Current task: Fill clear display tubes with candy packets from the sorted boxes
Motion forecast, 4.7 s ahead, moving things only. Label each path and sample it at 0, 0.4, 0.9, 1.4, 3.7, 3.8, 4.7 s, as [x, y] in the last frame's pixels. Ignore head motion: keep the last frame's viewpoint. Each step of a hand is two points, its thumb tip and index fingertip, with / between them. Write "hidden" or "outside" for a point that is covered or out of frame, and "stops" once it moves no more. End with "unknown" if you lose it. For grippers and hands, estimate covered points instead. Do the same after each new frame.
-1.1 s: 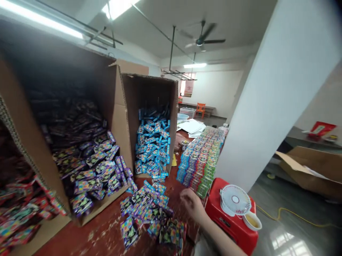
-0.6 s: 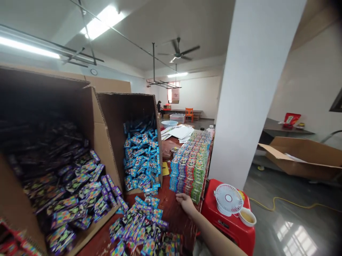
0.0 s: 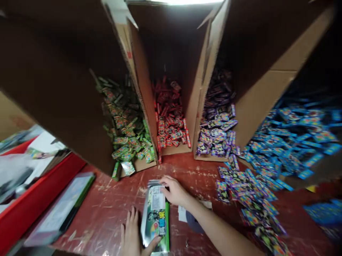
clear display sleeve with green printed card: [157, 217] [155, 218] [177, 225] [195, 214] hidden [192, 206] [193, 221]
blue candy packet: hidden hidden hidden hidden [260, 163] [246, 163] [205, 181]
left hand: [152, 232]/[137, 210] [153, 219]/[143, 200] [173, 206]/[172, 210] [195, 199]/[194, 199] unknown
right hand: [163, 191]/[160, 187] [148, 199]/[153, 199] [179, 196]/[181, 201] [199, 193]/[200, 184] [266, 165]/[269, 157] [254, 165]/[254, 157] [207, 185]/[203, 170]

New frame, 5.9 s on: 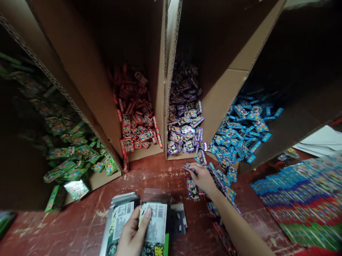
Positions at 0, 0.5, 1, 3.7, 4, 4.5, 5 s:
clear display sleeve with green printed card: [154, 233] [148, 239] [155, 248] hidden outside outside outside
purple candy packet: [190, 169] [182, 172] [165, 188] hidden hidden hidden hidden
red candy packet: hidden hidden hidden [155, 171] [126, 198] [129, 206] hidden
left hand: [152, 210]/[154, 207] [145, 211]/[150, 210] [153, 216]/[158, 209] unknown
right hand: [191, 171]/[188, 169] [188, 182]/[179, 179] [166, 185]/[167, 181] [154, 175]/[152, 167] [133, 189]/[141, 182] [136, 197]/[141, 193] [127, 204]/[122, 202]

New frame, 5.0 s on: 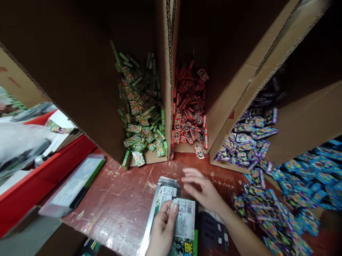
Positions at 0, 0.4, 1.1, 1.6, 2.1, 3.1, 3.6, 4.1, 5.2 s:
clear display sleeve with green printed card: [183, 233] [175, 217] [193, 234] [191, 240] [185, 243] [188, 245] [193, 240] [194, 241] [204, 242]
green candy packet: hidden [151, 145] [200, 187] [195, 201] [186, 205] hidden hidden hidden hidden
left hand: [179, 206]/[182, 209] [170, 201]/[171, 204] [193, 204]/[194, 208] [186, 207]/[182, 191] [179, 211]/[178, 204] [183, 206]/[181, 208] [201, 202]/[196, 205] [201, 203]/[197, 204] [211, 240]/[204, 215]
right hand: [182, 186]/[178, 182] [146, 149]/[145, 145] [203, 186]/[199, 179] [194, 205]/[189, 197] [196, 210]/[192, 205] [193, 208]/[189, 208] [225, 212]/[223, 216] [219, 211]/[215, 196] [209, 205]/[205, 190]

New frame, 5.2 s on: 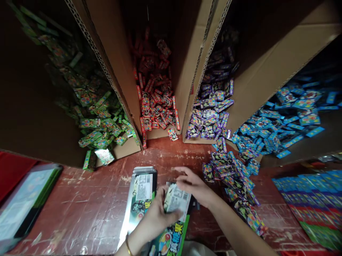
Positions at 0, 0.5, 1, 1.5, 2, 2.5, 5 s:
clear display sleeve with green printed card: [174, 218] [167, 214] [182, 227] [179, 228] [177, 233] [177, 232] [297, 208]
left hand: [180, 213]/[175, 193] [162, 193]/[146, 173] [179, 208]/[167, 186] [173, 195]/[172, 186] [172, 192]/[173, 190] [180, 199]/[176, 198] unknown
right hand: [177, 183]/[175, 170] [183, 224]/[193, 179] [185, 196]/[188, 174] [190, 199]/[194, 184] [184, 194]/[187, 176] [188, 198]/[191, 184] [286, 218]/[283, 203]

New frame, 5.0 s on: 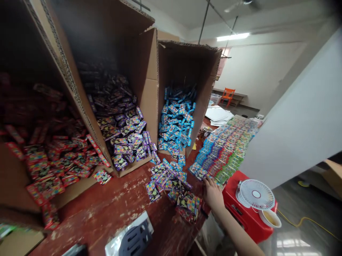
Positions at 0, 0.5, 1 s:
clear display sleeve with green printed card: [205, 177] [201, 184] hidden
right hand: [207, 188]/[203, 178] [141, 218]/[134, 220] outside

